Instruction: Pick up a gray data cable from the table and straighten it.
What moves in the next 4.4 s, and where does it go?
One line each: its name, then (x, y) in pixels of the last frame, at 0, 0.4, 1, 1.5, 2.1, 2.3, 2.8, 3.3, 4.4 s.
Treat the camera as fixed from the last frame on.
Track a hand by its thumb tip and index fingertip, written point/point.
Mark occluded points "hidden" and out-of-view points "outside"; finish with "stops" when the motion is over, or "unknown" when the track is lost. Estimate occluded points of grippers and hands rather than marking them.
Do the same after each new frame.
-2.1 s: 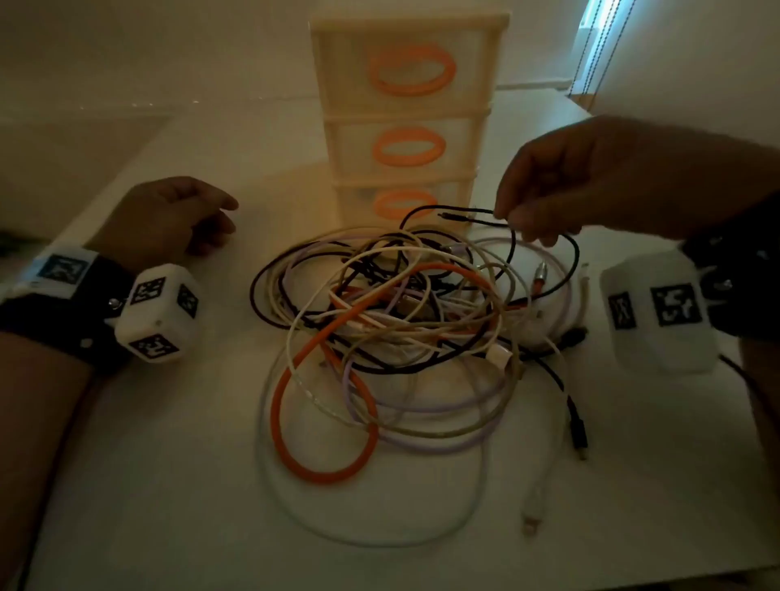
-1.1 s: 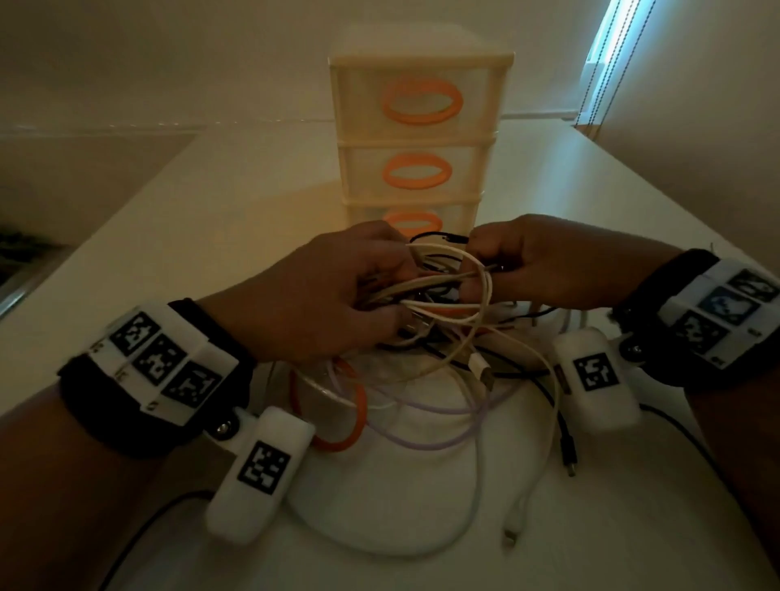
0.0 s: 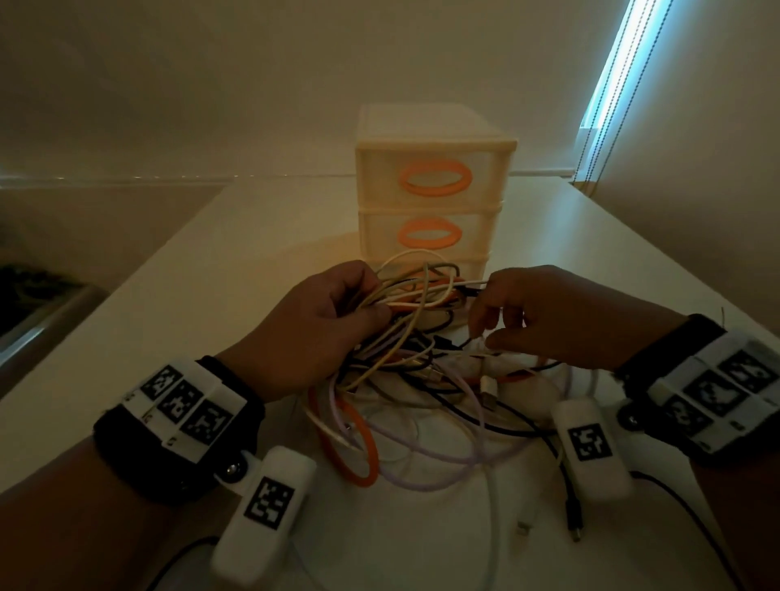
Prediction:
gray braided data cable: (396, 290) (392, 278) (390, 277) (407, 245) (395, 220) (377, 215) (356, 255) (352, 269) (391, 212)
tangled bunch of colored cables: (427, 363) (426, 358) (428, 365) (438, 365) (423, 348) (414, 347) (405, 350) (407, 347) (407, 357)
left hand: (389, 305)/(376, 314) (384, 303)/(375, 309) (382, 305)/(375, 315) (386, 306)/(404, 292) (363, 266)/(366, 260) (301, 261)/(328, 214) (275, 203)/(292, 217) (306, 224)/(312, 261) (359, 224)/(382, 250)
right hand: (485, 344)/(466, 333) (482, 330)/(471, 326) (482, 286)/(464, 289) (561, 196)/(544, 213) (549, 155)/(526, 163) (491, 205)/(470, 203) (431, 320)/(414, 309) (483, 275)/(460, 287) (427, 255)/(416, 197)

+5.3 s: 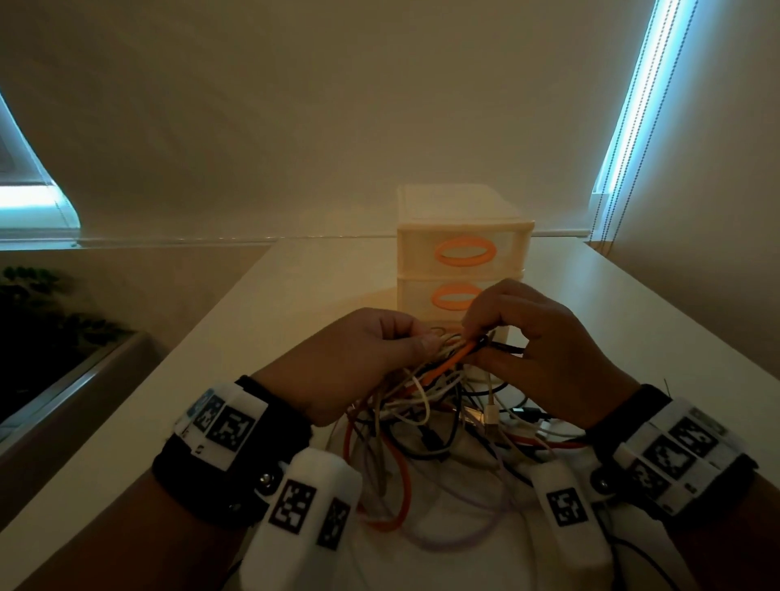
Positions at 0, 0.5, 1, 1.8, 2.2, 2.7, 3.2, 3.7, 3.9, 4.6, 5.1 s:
gray braided data cable: (433, 331) (430, 324) (403, 286) (402, 252) (445, 269) (376, 311) (363, 323) (397, 365) (376, 319) (364, 324) (344, 338)
tangled bunch of colored cables: (445, 414) (442, 412) (444, 414) (449, 416) (457, 433) (438, 443) (449, 428) (468, 442) (462, 447) (464, 431) (480, 414)
left hand: (435, 341)/(439, 359) (415, 320)/(421, 340) (371, 290)/(381, 314) (428, 309)/(414, 310) (443, 314)/(461, 315) (334, 251)/(352, 273) (261, 222)/(264, 233) (421, 308)/(439, 348) (353, 258)/(368, 291) (310, 249)/(318, 268) (313, 237)/(316, 267)
right hand: (461, 353)/(468, 337) (459, 348)/(462, 328) (474, 358)/(478, 345) (479, 247)/(461, 251) (476, 282)/(435, 295) (408, 344)/(403, 384) (439, 347)/(446, 386) (465, 276)/(453, 289) (405, 348)/(383, 344) (425, 329)/(429, 359) (457, 295)/(467, 320)

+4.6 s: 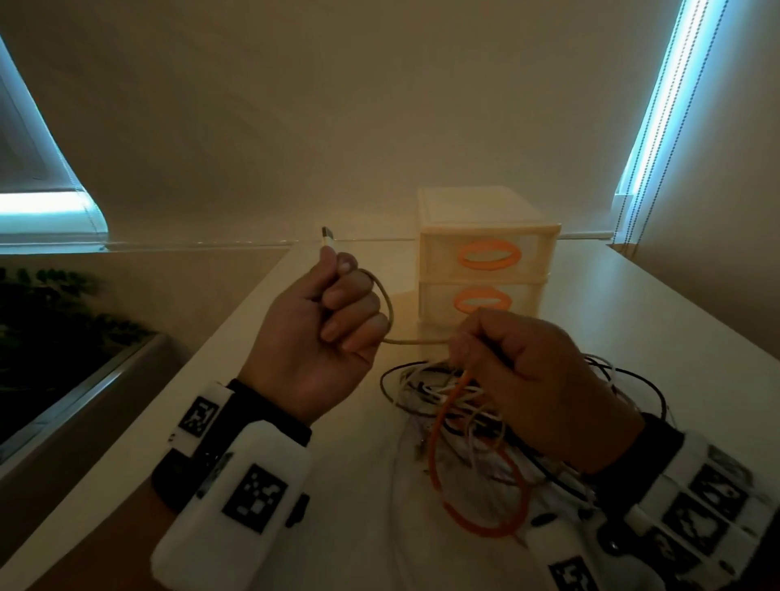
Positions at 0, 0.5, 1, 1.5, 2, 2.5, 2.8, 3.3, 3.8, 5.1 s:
gray braided data cable: (390, 329) (372, 342) (387, 337) (373, 322) (399, 318) (382, 319) (388, 322) (420, 333) (401, 327) (411, 176)
tangled bunch of colored cables: (494, 439) (510, 422) (506, 467) (502, 429) (553, 385) (518, 431) (531, 422) (523, 451) (553, 388) (513, 357)
left hand: (336, 253)/(345, 272) (342, 242)/(346, 272) (354, 263)/(365, 285) (320, 257)/(325, 272) (339, 258)/(348, 279) (326, 260)/(330, 276) (349, 254)/(353, 272) (400, 287)/(416, 315) (357, 277)/(361, 291) (352, 110)/(357, 119)
right hand: (452, 335)/(457, 364) (485, 300)/(495, 325) (423, 388)/(426, 366) (481, 372)/(510, 385) (404, 377)/(404, 359) (476, 360)/(500, 386) (500, 319)/(513, 350) (445, 360)/(418, 347) (435, 402)/(429, 400) (497, 223)/(525, 250)

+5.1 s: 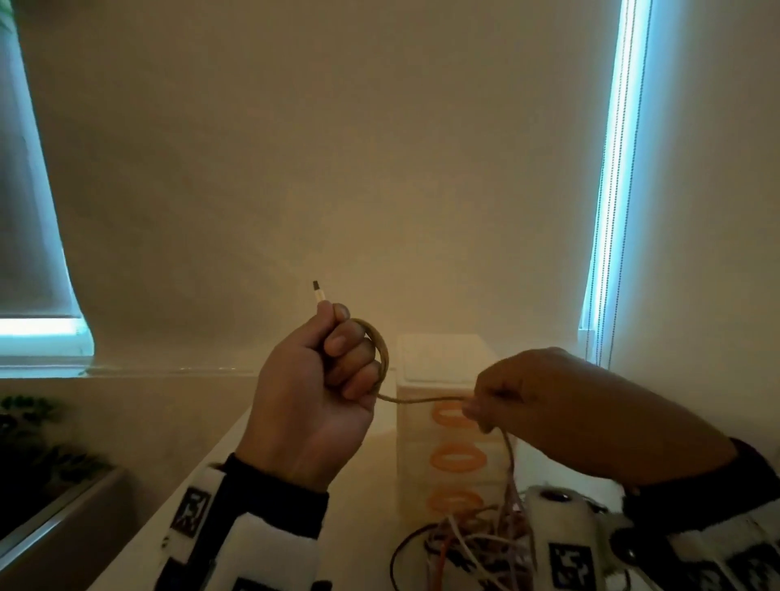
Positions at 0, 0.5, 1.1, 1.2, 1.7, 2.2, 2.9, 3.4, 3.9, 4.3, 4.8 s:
gray braided data cable: (384, 363) (361, 364) (375, 389) (384, 385) (406, 379) (421, 417) (435, 393) (412, 390) (392, 389) (413, 390) hidden
tangled bunch of colored cables: (481, 548) (502, 573) (472, 561) (462, 561) (496, 587) (511, 580) (511, 565) (512, 565) (492, 565) (486, 571) outside
left hand: (337, 307)/(339, 320) (325, 309)/(311, 327) (354, 332)/(362, 348) (355, 339)/(362, 353) (365, 327)/(370, 347) (414, 355)/(421, 388) (397, 334)/(403, 356) (378, 331)/(379, 350) (364, 331)/(373, 351) (376, 335)/(379, 357) unknown
right hand: (459, 404)/(485, 429) (467, 382)/(478, 418) (403, 399)/(400, 426) (402, 403)/(407, 435) (457, 363)/(462, 398) (457, 362)/(481, 390) (469, 372)/(490, 393) (479, 373)/(495, 398) (411, 434)/(405, 463) (426, 429)/(420, 446) unknown

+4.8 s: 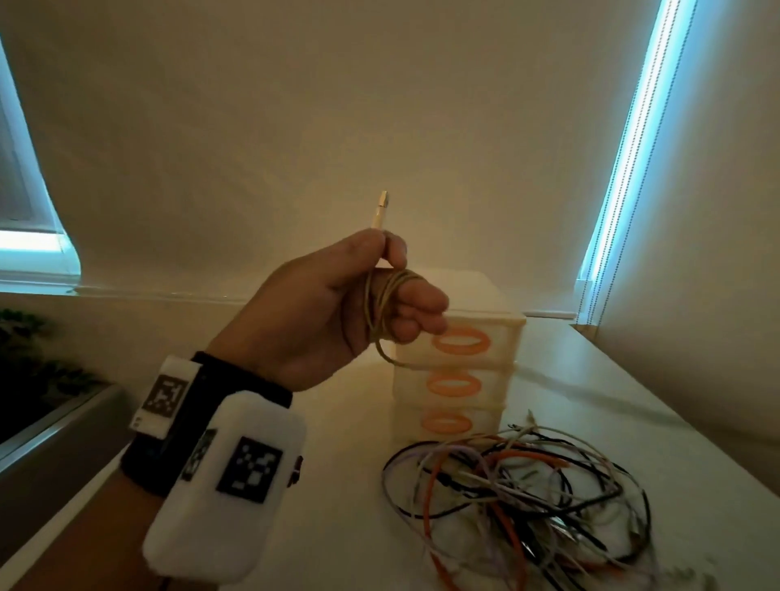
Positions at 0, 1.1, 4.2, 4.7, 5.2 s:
gray braided data cable: hidden (397, 364) (374, 307) hidden hidden

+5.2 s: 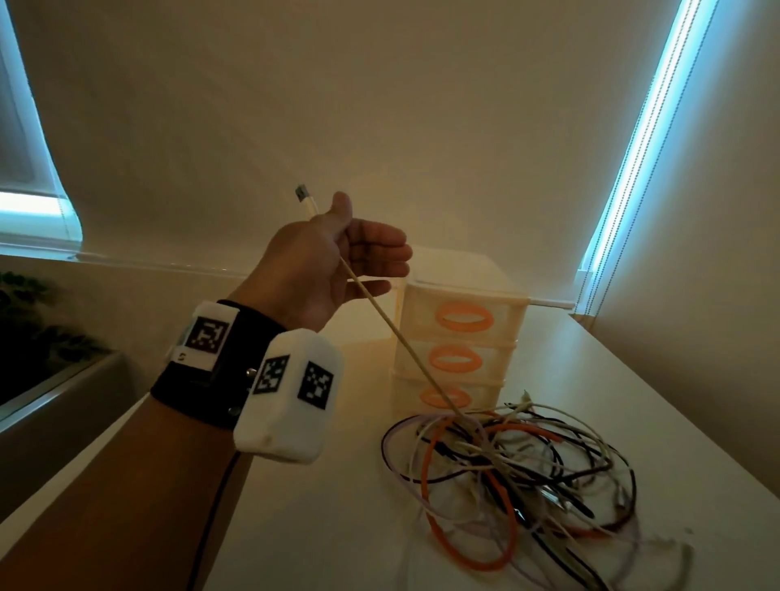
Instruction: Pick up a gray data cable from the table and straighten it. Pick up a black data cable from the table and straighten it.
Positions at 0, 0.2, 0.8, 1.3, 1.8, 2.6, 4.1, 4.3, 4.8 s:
gray braided data cable: hidden hidden hidden hidden (378, 585) outside outside outside outside
tangled bunch of colored cables: (512, 481) (512, 481) (512, 481) (512, 481) (488, 478) (474, 478) (483, 462) (480, 464) (480, 476)

